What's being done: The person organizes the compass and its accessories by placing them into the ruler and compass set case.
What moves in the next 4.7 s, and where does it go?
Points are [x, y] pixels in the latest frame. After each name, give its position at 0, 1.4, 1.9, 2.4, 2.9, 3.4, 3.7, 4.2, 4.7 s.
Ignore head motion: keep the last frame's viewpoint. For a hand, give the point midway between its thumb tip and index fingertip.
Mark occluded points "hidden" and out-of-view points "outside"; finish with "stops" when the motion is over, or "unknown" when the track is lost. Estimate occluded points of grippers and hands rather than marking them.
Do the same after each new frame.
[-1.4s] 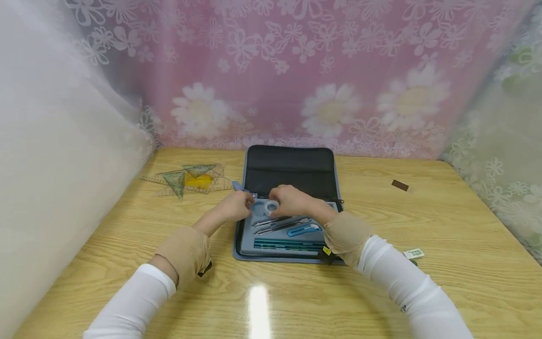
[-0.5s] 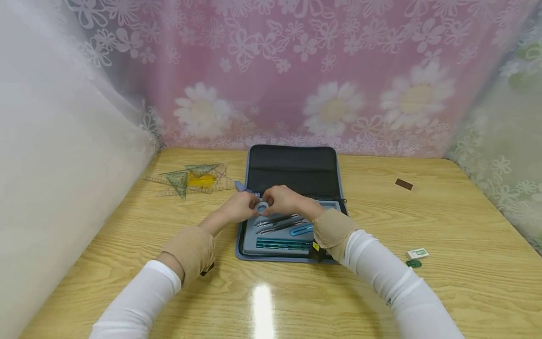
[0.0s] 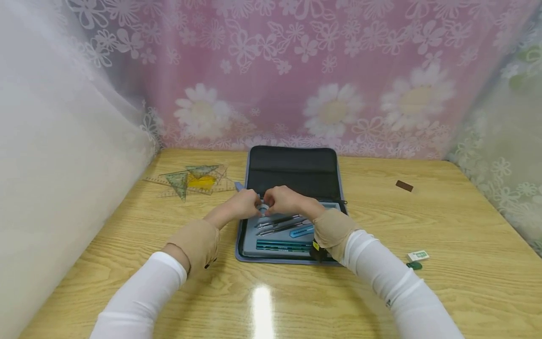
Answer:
white eraser: [418, 255] [418, 255] [418, 255] [419, 257] [401, 238] [355, 210] [344, 205] [328, 205] [326, 207]
left hand: [265, 214] [265, 221] [264, 234] [260, 237] [259, 243] stops
right hand: [270, 209] [284, 213] [376, 224] [425, 260] [408, 244] [363, 214] [352, 209] [337, 208] [334, 207]

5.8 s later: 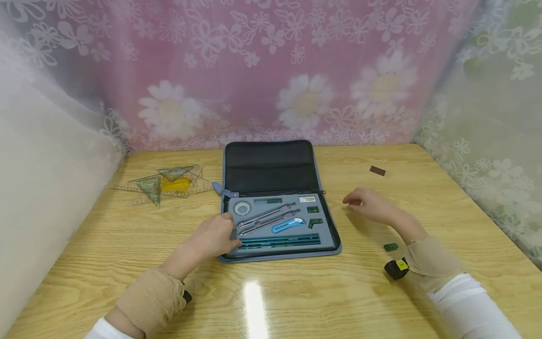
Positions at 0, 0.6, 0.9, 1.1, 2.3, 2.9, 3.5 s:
small green plastic piece: [390, 247] [390, 247] [391, 247] [388, 245] [313, 196] [269, 199] [257, 200]
right hand: [351, 205] [394, 233] [395, 246] [392, 246] [319, 197] [275, 199] [265, 201]

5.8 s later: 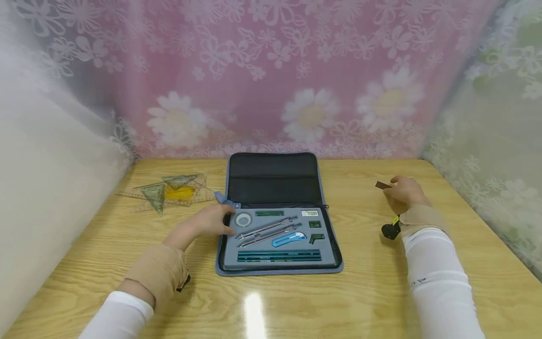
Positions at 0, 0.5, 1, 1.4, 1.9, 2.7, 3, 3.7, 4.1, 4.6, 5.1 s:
small brown sandpaper strip: [383, 186] [381, 188] [380, 191] [379, 193] [375, 195] [319, 165] [310, 166] [303, 162] [305, 162] [306, 180] [308, 190]
left hand: [242, 221] [242, 222] [238, 190] [234, 172] [234, 172] [232, 178] stops
right hand: [393, 185] [391, 189] [389, 193] [389, 195] [384, 193] [327, 164] [320, 163] [309, 156] [309, 153] [311, 167] [324, 164]

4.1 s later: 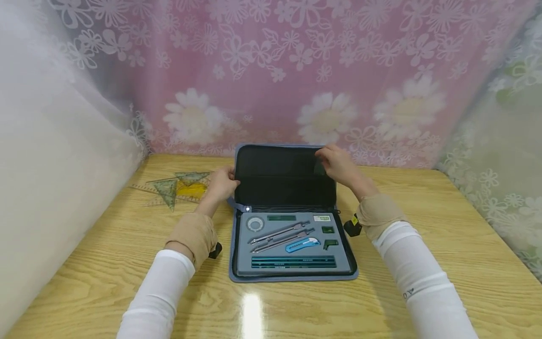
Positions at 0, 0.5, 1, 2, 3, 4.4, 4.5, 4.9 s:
small brown sandpaper strip: [320, 166] [320, 184] [321, 194] stops
clear set square with protractor cutout: [193, 186] [193, 186] [193, 186] [196, 187] [195, 186] [197, 153] [196, 149] [197, 133]
left hand: [245, 177] [245, 177] [243, 177] [183, 187] [189, 203] [177, 156] [176, 153] [173, 139]
right hand: [324, 158] [325, 172] [338, 169] [336, 189] [339, 192] [341, 163] stops

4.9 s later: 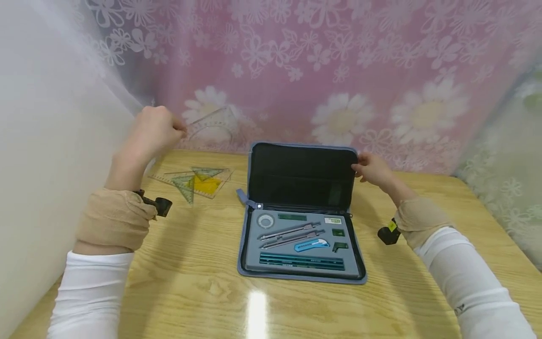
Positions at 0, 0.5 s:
left hand: [193, 134] [202, 120]

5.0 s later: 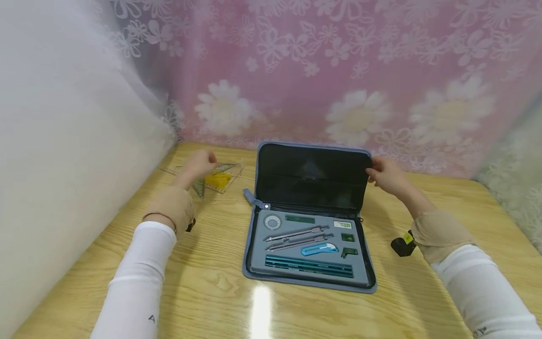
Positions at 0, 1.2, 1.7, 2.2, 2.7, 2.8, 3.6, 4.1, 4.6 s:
yellow plastic template: [218, 180] [224, 179] [229, 181] [227, 177] [216, 175] [213, 170] [264, 149] [300, 168] [300, 176]
green 45-degree set square: [199, 187] [209, 190] [215, 195] [219, 202] [219, 202] [219, 202] [219, 202] [219, 202] hidden
narrow green set square: [223, 168] [224, 169] [221, 170] [221, 176] [218, 181] [218, 181] [218, 181] hidden hidden
long clear set square: [216, 187] [219, 189] [230, 188] stops
left hand: [224, 164] [225, 172] [225, 180] [220, 178] [216, 173] [215, 168] [263, 142] [289, 162] [287, 174]

